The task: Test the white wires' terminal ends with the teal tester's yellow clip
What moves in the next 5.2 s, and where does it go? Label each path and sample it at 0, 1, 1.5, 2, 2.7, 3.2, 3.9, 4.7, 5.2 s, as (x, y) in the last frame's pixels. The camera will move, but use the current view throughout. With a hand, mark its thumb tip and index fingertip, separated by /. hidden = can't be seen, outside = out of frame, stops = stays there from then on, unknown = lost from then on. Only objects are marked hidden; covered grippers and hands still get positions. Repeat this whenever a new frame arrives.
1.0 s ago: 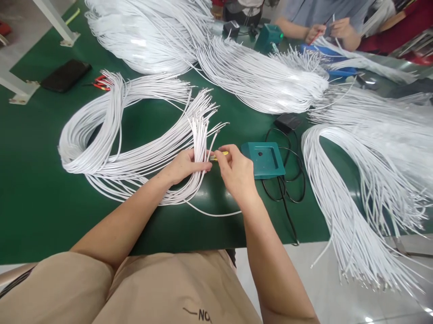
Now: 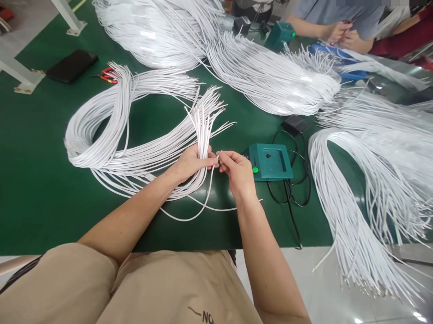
left hand: (218, 161)/(211, 155) (219, 161)/(211, 156) (218, 166)/(212, 156) (217, 166)/(217, 152) (218, 170)/(226, 156) (214, 163)/(216, 149) (217, 164)/(217, 151) (218, 165)/(217, 151) (218, 161)/(218, 153)
right hand: (220, 153)/(219, 156) (222, 157)/(222, 160) (225, 150)/(219, 160) (224, 158)/(219, 163) (217, 158)/(217, 163) (232, 156)/(229, 152) (234, 156)/(229, 157) (217, 173)/(213, 173) (207, 192)/(209, 199)

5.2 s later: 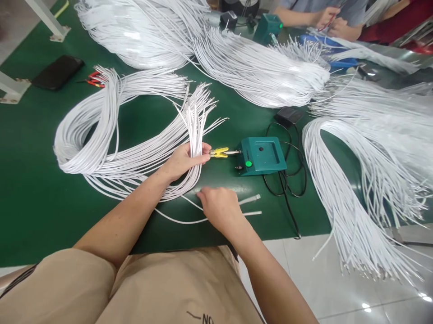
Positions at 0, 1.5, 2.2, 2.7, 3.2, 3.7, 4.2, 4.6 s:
right hand: (201, 189)/(205, 196) (213, 149)/(215, 154) (216, 149)/(214, 153) (218, 142)/(214, 153) (215, 154)/(211, 161) (227, 154)/(223, 151) (226, 151)/(222, 153) (242, 144)/(244, 130)

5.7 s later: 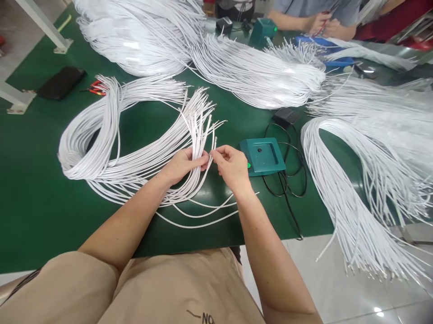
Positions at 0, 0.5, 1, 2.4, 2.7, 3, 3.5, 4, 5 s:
left hand: (209, 158)/(208, 159) (212, 161)/(207, 159) (213, 162)/(203, 160) (211, 163)/(208, 160) (211, 162)/(206, 160) (211, 163)/(206, 159) (210, 163)/(213, 149) (212, 164)/(211, 148) (210, 161)/(209, 147)
right hand: (212, 151)/(212, 157) (212, 151)/(213, 155) (209, 149)/(209, 152) (216, 155)/(214, 154) (217, 157)/(216, 159) (214, 153)/(212, 157) (220, 155)/(217, 151) (214, 150)/(213, 151) (229, 155)/(224, 152)

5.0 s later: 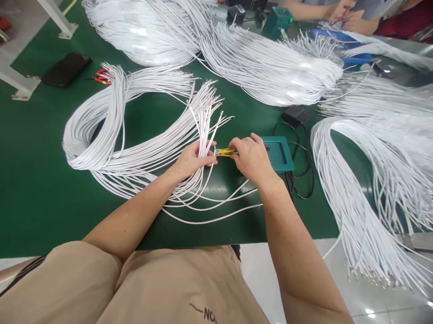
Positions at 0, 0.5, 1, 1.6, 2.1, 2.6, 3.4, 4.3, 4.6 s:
left hand: (216, 158)/(216, 144) (216, 160)/(215, 146) (216, 161)/(216, 148) (215, 158)/(213, 143) (210, 156)/(208, 148) (209, 150)/(203, 145) (219, 163)/(211, 155) (218, 162)/(212, 156) (219, 163)/(216, 153)
right hand: (235, 153)/(230, 150) (236, 151)/(228, 152) (248, 144)/(250, 130) (198, 182)/(201, 183) (204, 175)/(201, 183) (201, 186)/(195, 198) (224, 150)/(220, 151) (227, 148)/(224, 159) (225, 150)/(220, 153)

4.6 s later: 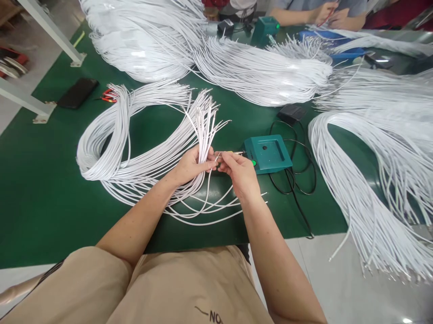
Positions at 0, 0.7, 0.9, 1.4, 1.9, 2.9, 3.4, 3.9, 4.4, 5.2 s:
right hand: (221, 152)/(218, 156) (231, 151)/(227, 147) (233, 154)/(231, 153) (232, 153)/(229, 152) (246, 145)/(251, 132) (215, 157)/(215, 164) (215, 154)/(215, 157) (215, 152)/(216, 158) (218, 153)/(218, 159) (219, 155)/(216, 155)

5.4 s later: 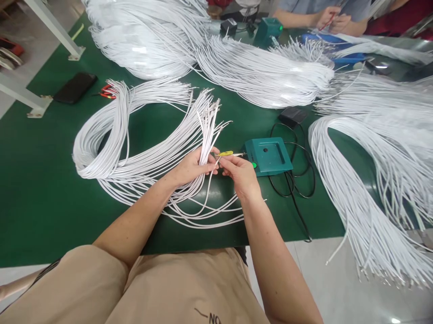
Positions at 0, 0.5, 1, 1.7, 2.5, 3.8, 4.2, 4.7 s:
left hand: (218, 167)/(218, 155) (218, 165)/(221, 155) (217, 164)/(220, 146) (217, 165)/(221, 155) (216, 159)/(214, 149) (215, 161)/(212, 152) (212, 154)/(209, 145) (214, 163)/(215, 159)
right hand: (220, 159)/(218, 160) (221, 159)/(218, 165) (219, 155)/(215, 154) (222, 162)/(219, 164) (232, 152)/(229, 150) (241, 149)/(245, 134) (200, 192)/(197, 196) (216, 154)/(216, 160)

